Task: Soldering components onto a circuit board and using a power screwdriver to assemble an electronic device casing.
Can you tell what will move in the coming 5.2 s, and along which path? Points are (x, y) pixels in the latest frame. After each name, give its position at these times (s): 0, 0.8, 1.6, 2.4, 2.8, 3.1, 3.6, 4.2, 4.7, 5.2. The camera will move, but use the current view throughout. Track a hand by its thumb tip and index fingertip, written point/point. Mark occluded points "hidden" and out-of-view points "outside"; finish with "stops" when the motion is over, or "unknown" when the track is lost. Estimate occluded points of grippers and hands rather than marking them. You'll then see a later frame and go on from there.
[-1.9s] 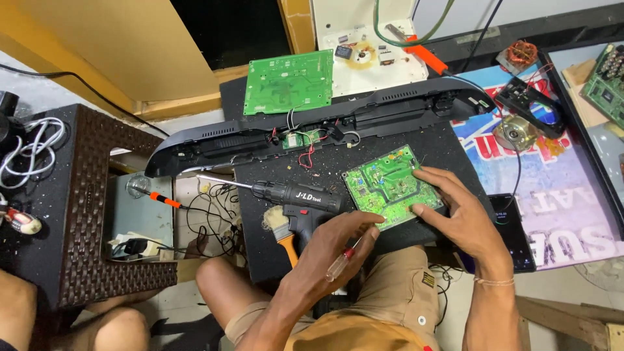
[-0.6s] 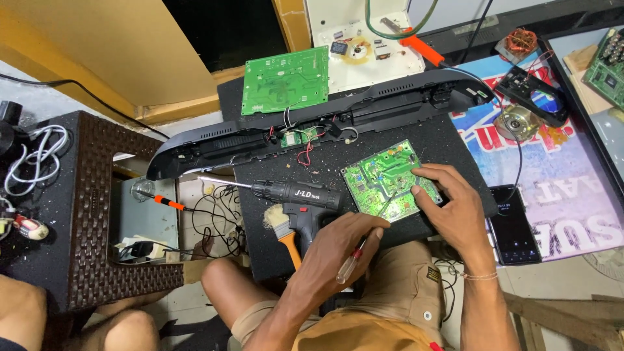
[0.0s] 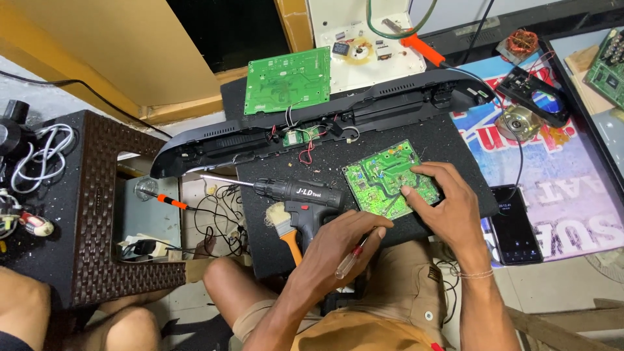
small screwdriver with clear and red handle: (363, 244) (357, 232) stops
left hand: (381, 230)/(390, 229) (370, 223)/(379, 219) (369, 220)/(376, 216) (362, 218)/(372, 217) (364, 219)/(373, 220) (367, 222)/(376, 219) stops

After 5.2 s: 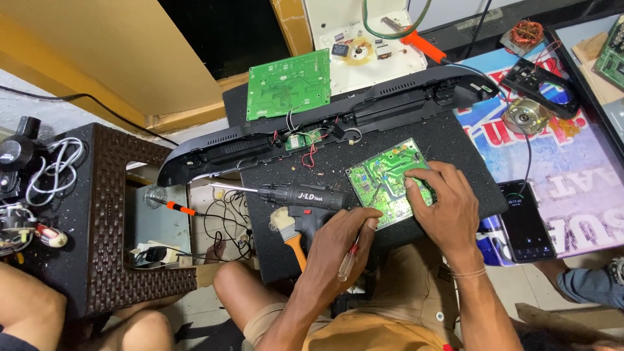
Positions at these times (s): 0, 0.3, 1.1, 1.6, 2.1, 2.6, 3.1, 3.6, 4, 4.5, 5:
small screwdriver with clear and red handle: (359, 237) (359, 237) (356, 235) (343, 237) (363, 248) (459, 188) (438, 183) (437, 192) (440, 189) (434, 200) (435, 200)
left hand: (374, 222)/(382, 219) (371, 222)/(380, 219) (368, 222)/(379, 219) (359, 218)/(370, 208) (377, 240)/(382, 226) (382, 232)/(376, 207) (388, 240)/(376, 216) stops
right hand: (410, 182)/(409, 175) (410, 182)/(409, 175) (410, 182)/(408, 175) (414, 181)/(415, 171) (378, 227)/(373, 216) (398, 182)/(394, 177) (391, 181)/(386, 176) (391, 185)/(385, 182) (390, 186)/(386, 181) stops

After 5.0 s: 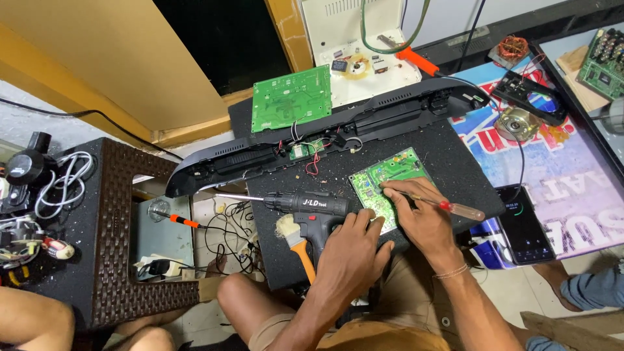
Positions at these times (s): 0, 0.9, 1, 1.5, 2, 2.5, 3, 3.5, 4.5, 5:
small screwdriver with clear and red handle: (434, 202) (434, 204) (436, 197) (435, 204) (434, 208) (442, 205) (477, 188) (450, 184) (448, 206) (444, 172)
right hand: (387, 192)/(384, 186) (389, 193)/(386, 185) (390, 194)/(388, 186) (390, 193)/(387, 185) (388, 193)/(386, 186) (392, 191)/(390, 185) (419, 178)/(417, 175) (403, 182)/(402, 179) (398, 186)/(396, 182) (402, 183)/(398, 186)

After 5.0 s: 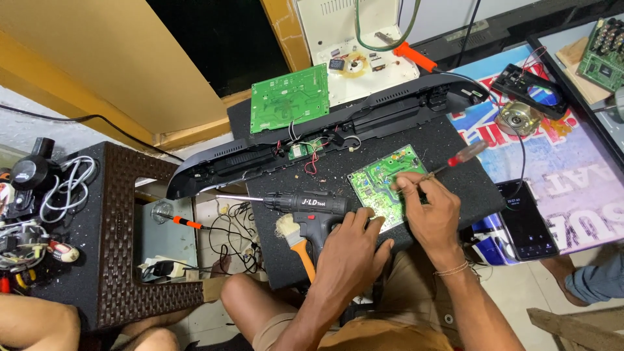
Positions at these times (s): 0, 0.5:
small screwdriver with clear and red handle: (442, 169) (423, 157)
right hand: (400, 181)/(396, 184) (422, 183)/(408, 184)

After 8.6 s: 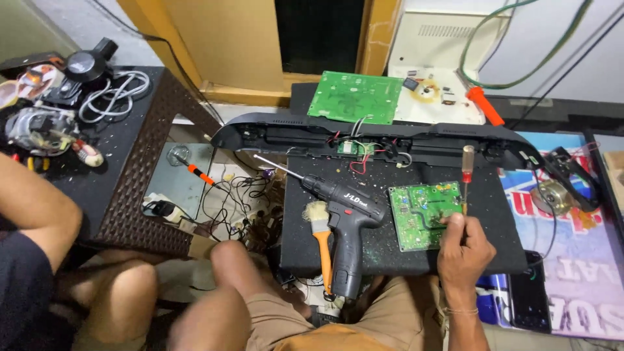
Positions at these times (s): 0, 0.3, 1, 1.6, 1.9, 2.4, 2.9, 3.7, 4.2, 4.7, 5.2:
small screwdriver with clear and red handle: (465, 191) (469, 194) (514, 206) (513, 199) (488, 253) (483, 248) (471, 254) (472, 251) (474, 253) (471, 256) (474, 249)
right hand: (458, 214)/(444, 222) (460, 218)/(443, 226) (492, 229)/(476, 222) (485, 228)/(470, 223) (460, 221)/(452, 214) (449, 214)/(427, 223) (437, 213)/(420, 223) (437, 216)/(418, 230) (439, 217)/(420, 234) stops

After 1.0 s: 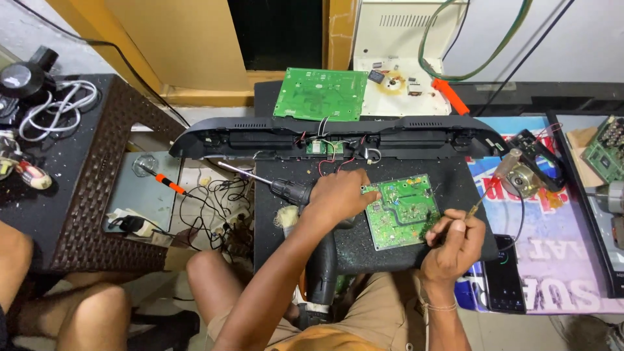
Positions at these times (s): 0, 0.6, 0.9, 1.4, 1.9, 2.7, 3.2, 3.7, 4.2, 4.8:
small screwdriver with clear and red handle: (484, 197) (482, 191) (460, 248) (455, 243) (443, 250) (444, 247) (446, 248) (443, 252) (446, 245) (449, 243)
right hand: (464, 222)/(448, 215) (457, 221)/(443, 217) (432, 217)/(424, 210) (420, 211)/(400, 221) (408, 211)/(393, 222) (409, 214)/(392, 228) (410, 214)/(394, 233) stops

